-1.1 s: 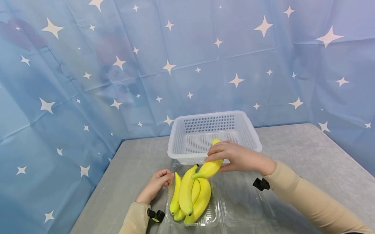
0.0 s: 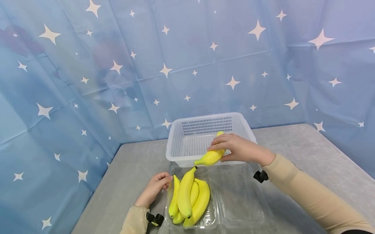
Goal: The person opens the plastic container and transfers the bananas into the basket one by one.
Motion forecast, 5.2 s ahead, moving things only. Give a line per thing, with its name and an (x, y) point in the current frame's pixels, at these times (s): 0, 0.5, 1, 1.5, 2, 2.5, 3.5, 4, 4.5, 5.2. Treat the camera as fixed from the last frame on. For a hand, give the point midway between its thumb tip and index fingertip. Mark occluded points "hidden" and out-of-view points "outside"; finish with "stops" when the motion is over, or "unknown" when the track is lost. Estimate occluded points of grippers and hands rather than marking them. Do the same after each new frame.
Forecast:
yellow banana: (216, 153) (217, 150) (217, 148) (219, 148) (219, 148) (219, 147) (220, 147) (220, 148) (221, 151) (225, 151)
right hand: (220, 157) (222, 152) (222, 150) (224, 148) (226, 147) (225, 147) (226, 148) (225, 150) (227, 152) (228, 153)

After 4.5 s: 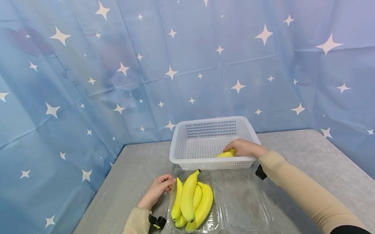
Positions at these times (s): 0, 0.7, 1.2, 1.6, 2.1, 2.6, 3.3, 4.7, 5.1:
yellow banana: (229, 154) (232, 155) (237, 152) stops
right hand: (231, 155) (232, 157) (231, 154) (229, 150) (224, 152) (214, 167) (204, 183) (192, 200) (192, 203)

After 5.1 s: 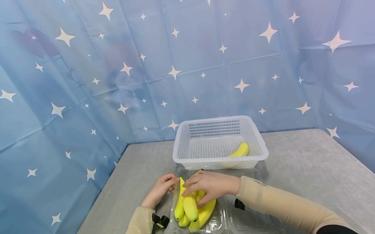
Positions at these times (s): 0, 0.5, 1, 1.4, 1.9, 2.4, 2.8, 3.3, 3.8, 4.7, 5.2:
right hand: (195, 203) (193, 204) (193, 203) (193, 203) (194, 202) (194, 202) (195, 202) (195, 201) (195, 200) (194, 197) (196, 194)

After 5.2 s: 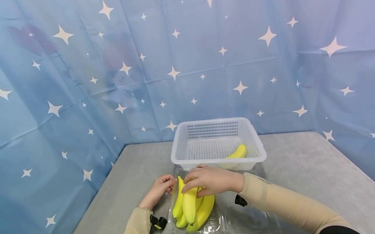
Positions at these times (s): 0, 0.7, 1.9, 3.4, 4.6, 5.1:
yellow banana: (189, 193) (189, 189) (186, 182) (192, 159) (193, 140) (193, 138)
right hand: (195, 196) (194, 192) (190, 183) (196, 162) (196, 144) (197, 142)

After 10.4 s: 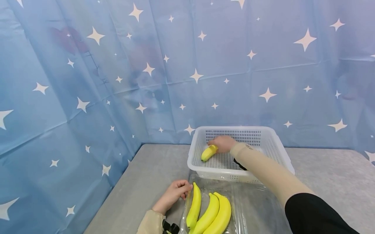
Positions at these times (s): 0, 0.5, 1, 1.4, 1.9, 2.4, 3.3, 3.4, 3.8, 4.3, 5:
yellow banana: (212, 150) (225, 154) stops
right hand: (216, 149) (219, 141) (214, 147) (209, 162) (205, 188) (201, 209) (201, 211) (201, 211) (201, 212) (202, 212) (200, 209)

